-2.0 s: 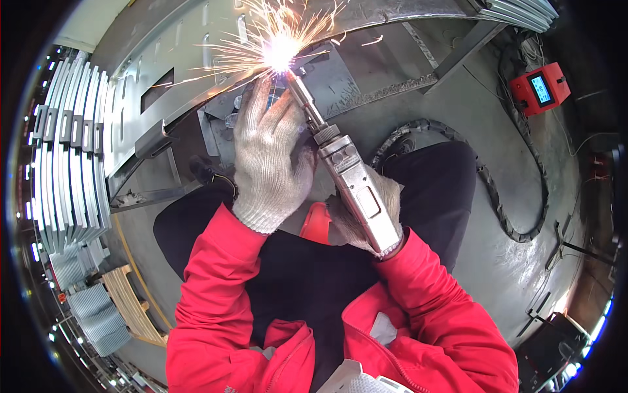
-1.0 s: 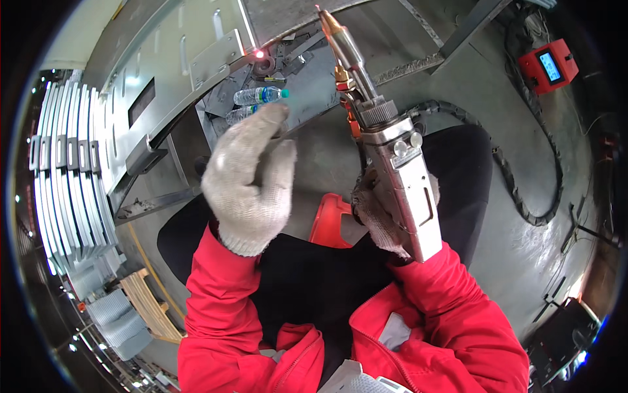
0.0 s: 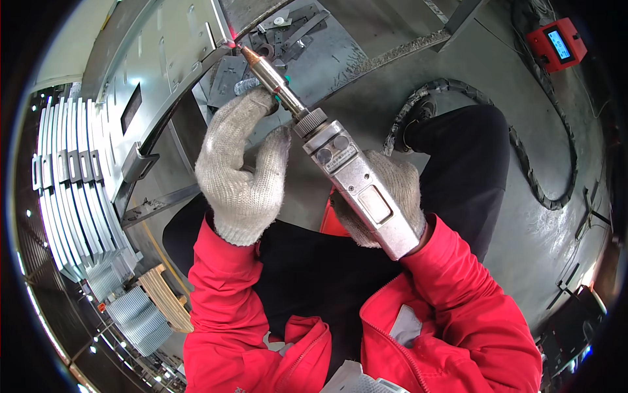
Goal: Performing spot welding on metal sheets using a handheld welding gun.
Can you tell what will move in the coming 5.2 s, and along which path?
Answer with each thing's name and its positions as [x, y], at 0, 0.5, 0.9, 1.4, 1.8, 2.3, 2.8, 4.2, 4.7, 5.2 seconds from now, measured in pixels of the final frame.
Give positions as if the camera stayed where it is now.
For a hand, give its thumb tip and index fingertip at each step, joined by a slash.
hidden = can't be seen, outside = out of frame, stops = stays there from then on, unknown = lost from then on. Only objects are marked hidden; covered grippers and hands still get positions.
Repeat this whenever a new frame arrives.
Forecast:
handheld welding gun: [342, 165] [338, 164] [338, 162] [346, 164] [402, 145] [409, 137] [487, 113] [465, 97] hidden hidden
slotted metal panel: [147, 88] [147, 88] [147, 88] [147, 88] [147, 88] [147, 88] [147, 88] [147, 88] [146, 85] [153, 75]
left hand: [278, 135]/[267, 96] [275, 135]/[265, 97] [273, 137]/[263, 96] [275, 137]/[264, 97] [210, 120]/[173, 84] [223, 123]/[185, 87] [325, 131]/[308, 84] [281, 150]/[279, 145] [257, 91]/[257, 80] [226, 78]/[234, 64]
right hand: [340, 191]/[348, 185] [332, 208]/[341, 177] [334, 195]/[346, 185] [339, 204]/[353, 180] [355, 191]/[366, 143] [372, 178]/[371, 128] [432, 152]/[426, 139] [425, 109]/[413, 113] unknown

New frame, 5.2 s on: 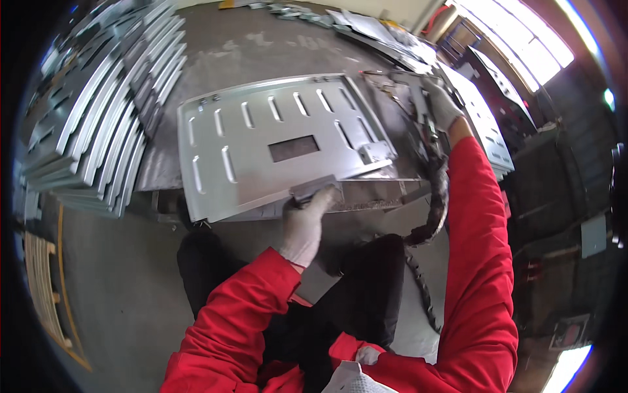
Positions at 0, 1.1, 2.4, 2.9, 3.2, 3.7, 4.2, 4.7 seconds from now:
handheld welding gun: [412, 86] hidden [416, 100] stops
slotted metal panel: [285, 138] [475, 291] [477, 115] stops
slotted metal panel: [74, 93] [74, 93] [74, 93] [74, 93] [71, 80] [86, 63] [81, 73] outside
left hand: [330, 190]/[332, 184] [565, 339]/[550, 331] [208, 297]/[227, 289] [85, 240]/[89, 213] [56, 158]/[58, 123] [68, 130]/[71, 104] [137, 92]/[132, 84] [149, 92]/[148, 79]
right hand: [424, 76]/[414, 91] [426, 340]/[439, 320] [519, 151]/[507, 147] [335, 269]/[323, 260] [277, 281]/[281, 275] [285, 265]/[287, 262] [283, 261]/[288, 259] [286, 264]/[292, 266]

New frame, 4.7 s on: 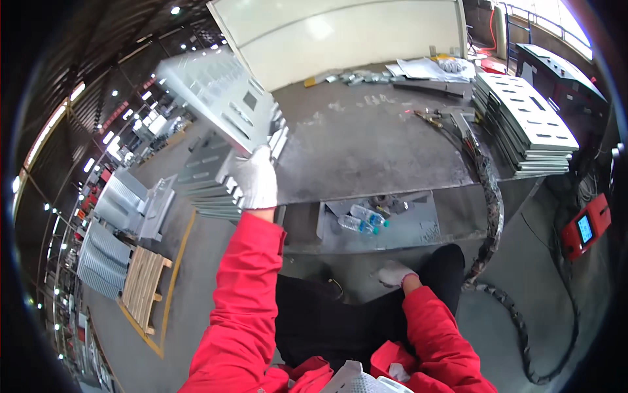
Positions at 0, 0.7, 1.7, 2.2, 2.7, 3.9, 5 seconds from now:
handheld welding gun: [458, 121] [458, 121] [458, 121] [458, 121] [458, 121] [497, 115] [417, 188]
slotted metal panel: [224, 98] [391, 198] [391, 207] [381, 193] [381, 193] [361, 230] [343, 251]
left hand: [261, 146]/[260, 141] [336, 233]/[335, 237] [350, 252]/[360, 248] [281, 255]/[301, 236] [282, 216]/[303, 193] [288, 268]/[289, 279] [268, 260]/[271, 270]
right hand: [374, 279]/[381, 284] [382, 268]/[374, 277] [420, 202]/[407, 197] [349, 279]/[349, 267] [338, 297]/[337, 294] [515, 156]/[507, 159] [412, 218]/[413, 203]

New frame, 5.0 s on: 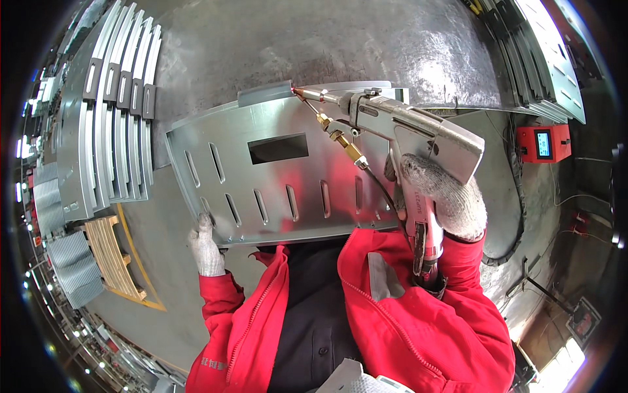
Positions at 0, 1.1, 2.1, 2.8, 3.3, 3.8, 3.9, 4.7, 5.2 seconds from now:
handheld welding gun: [412, 136] [410, 137] [409, 144] [427, 145] [353, 162] [342, 153] [341, 154] [343, 157] [338, 155]
slotted metal panel: [285, 172] hidden [283, 169] [292, 149] [373, 90] [376, 90] [376, 90] [379, 90] [380, 87]
right hand: [399, 181]/[397, 147] [403, 189]/[388, 168] [395, 191]/[380, 174] [447, 188]/[422, 153] [395, 209]/[385, 164] [367, 219]/[372, 156] [372, 213]/[374, 161] [372, 212]/[372, 164] [369, 213]/[372, 167]

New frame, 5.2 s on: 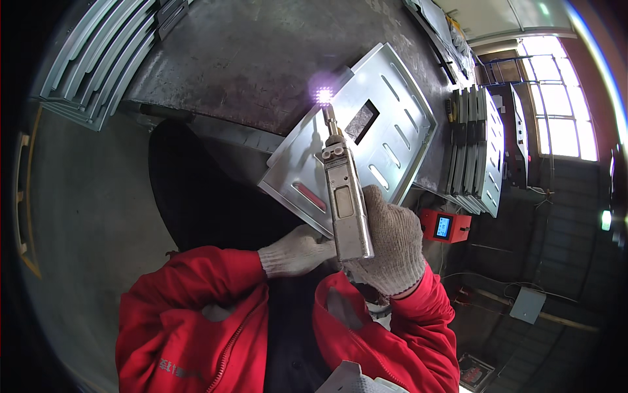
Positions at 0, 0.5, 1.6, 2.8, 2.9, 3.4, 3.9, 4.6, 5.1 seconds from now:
handheld welding gun: [342, 185] [340, 183] [341, 185] [396, 187] [385, 183] [380, 178] [389, 177] [382, 176] [380, 178]
slotted metal panel: [363, 142] [363, 143] [362, 143] [322, 161] [315, 159] [290, 155] [289, 153] [297, 152] [296, 151]
left hand: [339, 241]/[343, 236] [340, 242]/[342, 236] [339, 244]/[341, 238] [264, 256]/[274, 245] [256, 249]/[266, 239] [233, 253]/[238, 238] [226, 253]/[237, 239] [232, 249]/[244, 238] [235, 250]/[244, 234]
right hand: [337, 240]/[361, 204] [332, 243]/[361, 204] [333, 245]/[362, 206] [415, 202]/[382, 196] [401, 195]/[370, 192] [390, 184]/[363, 187] [402, 183]/[368, 187] [393, 184]/[365, 183] [388, 187]/[361, 188]

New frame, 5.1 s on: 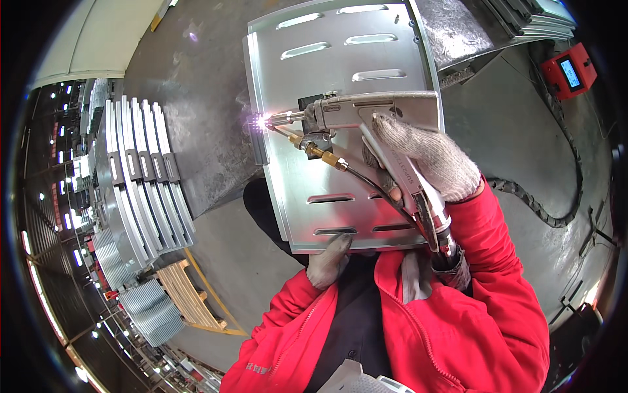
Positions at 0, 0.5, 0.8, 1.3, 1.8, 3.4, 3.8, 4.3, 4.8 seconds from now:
handheld welding gun: [369, 118] [387, 121] [373, 143] [374, 143] [373, 144] [476, 121] [516, 114] [500, 123] [516, 122]
slotted metal panel: [343, 130] [345, 131] [343, 123] [343, 123] [343, 122] [353, 127] [325, 110] [313, 111] [289, 100]
left hand: [346, 247]/[348, 230] [345, 246]/[347, 230] [340, 244]/[348, 227] [342, 242]/[351, 227] [341, 240]/[348, 222] [328, 228]/[336, 218] [283, 188]/[288, 175] [306, 211]/[311, 198] [236, 199]/[227, 193]
right hand: [378, 123]/[365, 143] [397, 168]/[379, 142] [383, 186]/[373, 168] [395, 200]/[364, 164] [386, 179]/[375, 164] [509, 140]/[477, 141] [539, 130]/[516, 124] [523, 149]/[495, 138] [538, 144]/[508, 136]

